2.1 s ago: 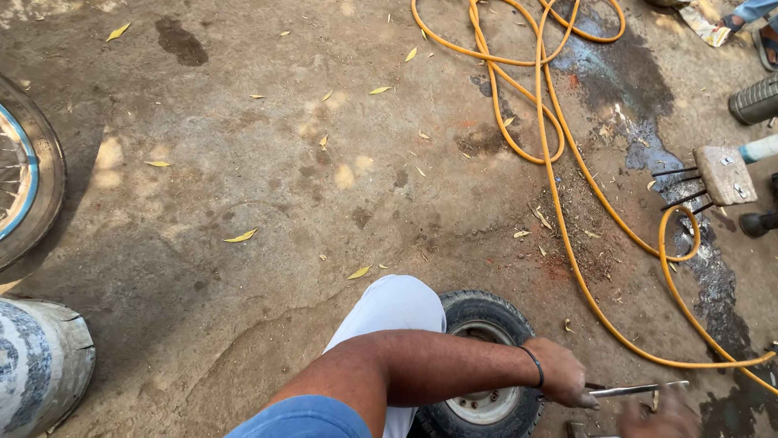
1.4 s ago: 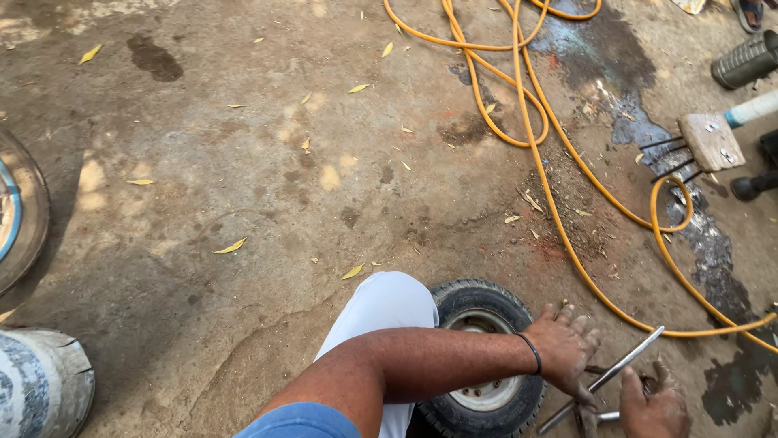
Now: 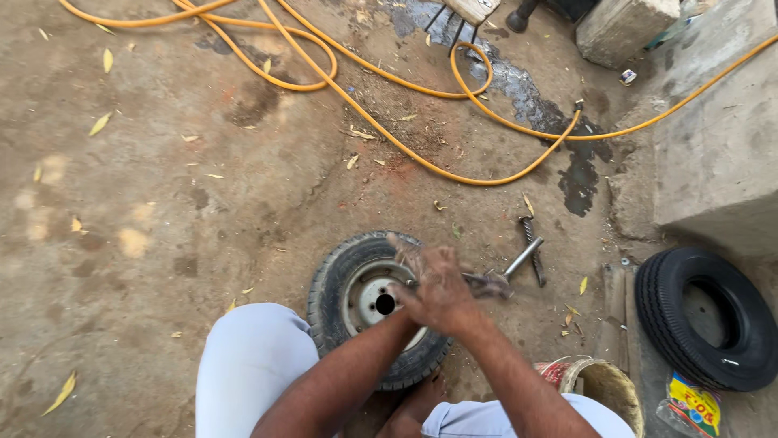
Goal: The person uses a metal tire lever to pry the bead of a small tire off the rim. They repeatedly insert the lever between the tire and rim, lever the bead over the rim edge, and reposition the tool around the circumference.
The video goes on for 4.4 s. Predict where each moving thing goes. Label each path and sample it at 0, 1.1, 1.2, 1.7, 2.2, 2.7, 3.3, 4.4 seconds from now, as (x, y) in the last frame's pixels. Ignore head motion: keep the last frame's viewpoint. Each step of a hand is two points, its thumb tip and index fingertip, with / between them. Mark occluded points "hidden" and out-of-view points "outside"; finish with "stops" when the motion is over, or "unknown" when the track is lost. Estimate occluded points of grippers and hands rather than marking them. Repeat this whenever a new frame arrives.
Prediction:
metal T-handle socket wrench: (447, 277) (465, 254) (453, 264) (462, 252) (477, 266) (465, 278) (456, 278) (491, 284)
left hand: (472, 284)/(466, 265) (468, 283)/(474, 278) (467, 282)/(475, 273) (460, 265)/(459, 269) (473, 279)/(473, 276) (464, 287)/(464, 273) (460, 290)/(459, 280) (386, 257)/(382, 234)
right hand: (399, 288)/(402, 240) (451, 290)/(451, 273) (453, 285)/(449, 272) (459, 271)/(468, 263) (475, 281)/(495, 281) (459, 290)/(472, 274) (442, 304)/(470, 296) (485, 286)/(483, 285)

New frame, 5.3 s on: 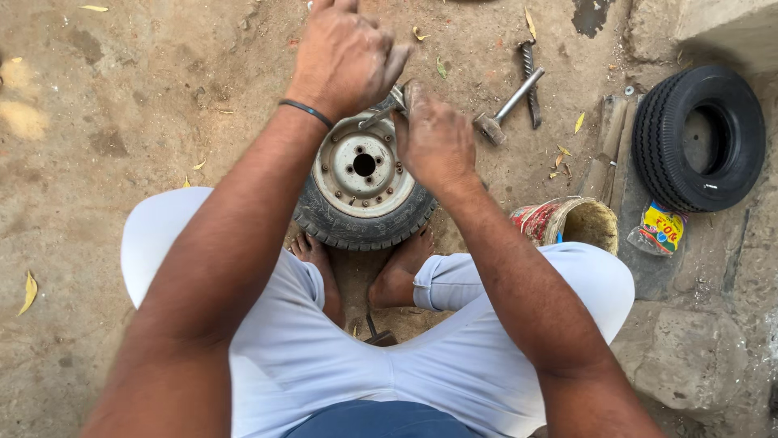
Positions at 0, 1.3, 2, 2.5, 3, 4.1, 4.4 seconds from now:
metal T-handle socket wrench: (395, 100) (433, 85) (419, 82) (449, 80) (417, 115) (438, 80) (445, 120)
left hand: (413, 35)/(380, 40) (432, 82)/(437, 39) (406, 65)/(410, 53) (427, 117)/(415, 113) (445, 66)/(429, 63) (410, 81)/(389, 84) (436, 164)/(419, 135)
right hand: (400, 123)/(417, 118) (444, 110)/(414, 112) (423, 100)/(422, 114) (434, 87)/(458, 63) (417, 127)/(403, 134) (463, 105)/(448, 112) (429, 102)/(437, 86)

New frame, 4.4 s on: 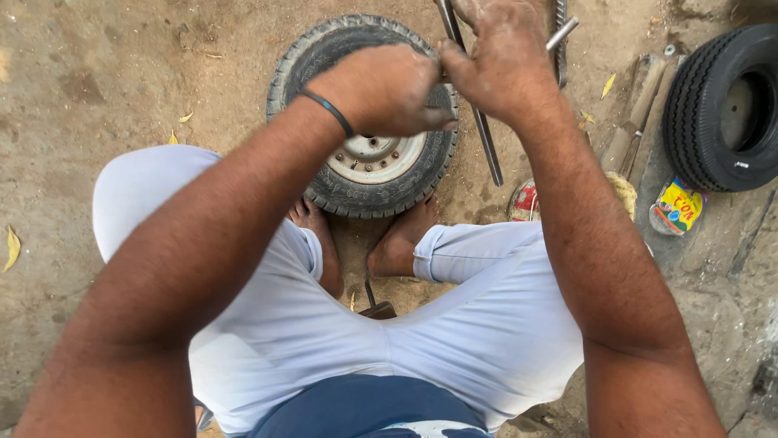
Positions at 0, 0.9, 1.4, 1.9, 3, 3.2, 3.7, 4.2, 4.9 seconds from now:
metal T-handle socket wrench: (462, 67) (447, 68) (452, 68) (487, 67) (558, 52) (501, 41) (406, 21) (330, 55) (368, 15)
left hand: (448, 118)/(431, 83) (445, 76)/(436, 77) (432, 81)/(433, 82) (356, 80)/(357, 76) (400, 94)/(389, 86) (394, 85)/(397, 62) (365, 83)/(363, 75) (356, 93)/(349, 85) outside/(285, 15)
right hand: (445, 43)/(456, 24) (462, 103)/(449, 57) (447, 91)/(483, 70) (489, 83)/(505, 78) (540, 62)/(536, 53) (500, 40)/(506, 44) (398, 30)/(402, 30) (340, 79)/(349, 40) (396, 40)/(419, 34)

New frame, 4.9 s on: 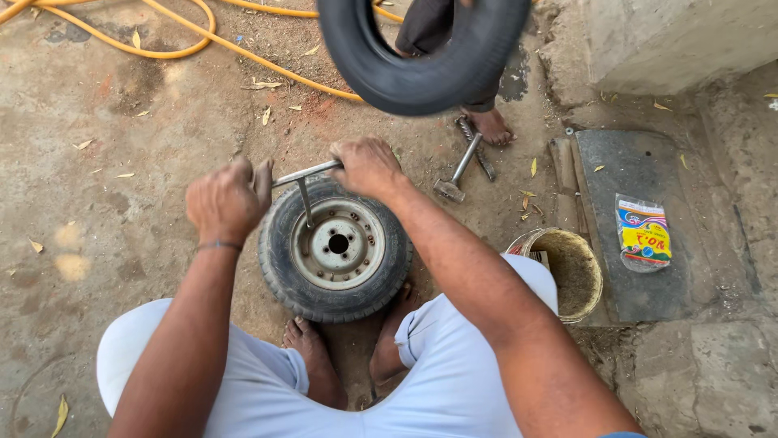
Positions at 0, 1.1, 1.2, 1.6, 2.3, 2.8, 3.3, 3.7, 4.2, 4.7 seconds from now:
metal T-handle socket wrench: (301, 176) (319, 176) (318, 178) (327, 192) (292, 176) (309, 191) (303, 167) (321, 175) (306, 195) (308, 190)
left hand: (269, 167)/(250, 190) (311, 180)/(279, 190) (311, 190)/(278, 201) (324, 219)/(312, 223) (276, 189)/(265, 161) (302, 205)/(295, 215) (285, 190)/(262, 172) (315, 207)/(298, 188) (318, 209)/(298, 215) (308, 213)/(263, 159)
right hand: (324, 185)/(341, 178) (339, 152)/(356, 151) (348, 152)/(358, 155) (343, 148)/(353, 133) (311, 196)/(295, 179) (346, 156)/(362, 99) (321, 169)/(312, 171) (320, 189)/(321, 165) (311, 176)/(329, 144) (318, 189)/(304, 159)

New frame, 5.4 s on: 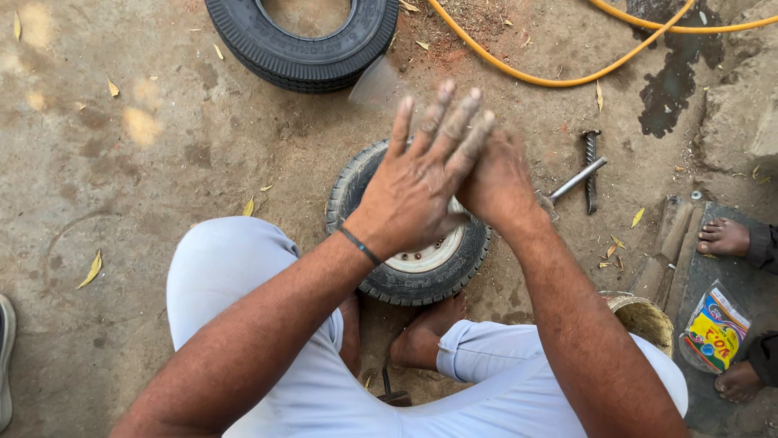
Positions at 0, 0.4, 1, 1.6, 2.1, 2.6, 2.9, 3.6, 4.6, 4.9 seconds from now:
metal T-handle socket wrench: (457, 183) (457, 173) (469, 156) (474, 166) (466, 165) (465, 176) (456, 174) (450, 154) (457, 169) (447, 171)
left hand: (448, 199)/(473, 104) (463, 202)/(458, 152) (479, 162)/(478, 161) (476, 180)/(476, 178) (468, 175)/(468, 170) (474, 177)/(466, 179) (465, 182)/(467, 175) (457, 162)/(447, 167) (432, 196)/(428, 190) (404, 203)/(407, 199)
right hand: (447, 166)/(453, 134) (471, 141)/(492, 85) (445, 187)/(471, 131) (483, 180)/(498, 161) (445, 174)/(459, 173) (476, 177)/(490, 158) (453, 204)/(466, 170) (499, 166)/(512, 162) (458, 183)/(467, 182) (449, 181)/(452, 180)

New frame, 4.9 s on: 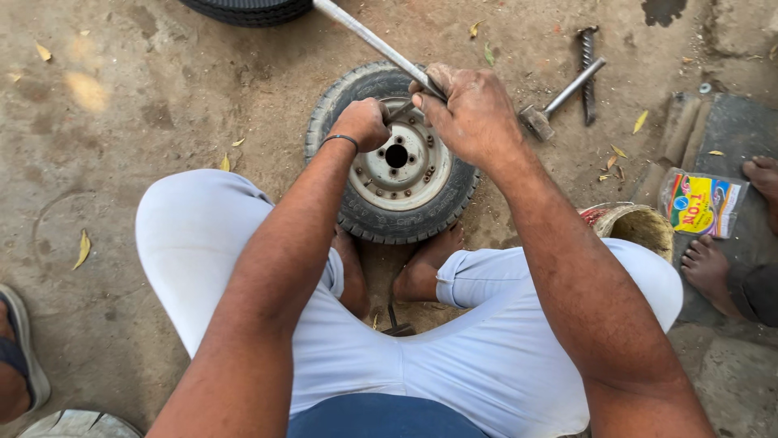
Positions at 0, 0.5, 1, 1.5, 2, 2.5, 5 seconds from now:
metal T-handle socket wrench: (423, 88) (452, 74) (396, 94) (384, 106) (380, 98) (385, 111) (499, 113)
left hand: (385, 133)/(388, 129) (389, 126)/(393, 124) (365, 141)/(359, 138) (379, 38)/(363, 54) (374, 66)/(361, 67) (386, 70)/(383, 53) (387, 28)/(377, 48)
right hand: (421, 96)/(425, 94) (445, 80)/(441, 82) (395, 112)/(396, 112) (406, 104)/(399, 96) (389, 112)/(396, 106) (367, 96)/(387, 85) (515, 129)/(527, 106)

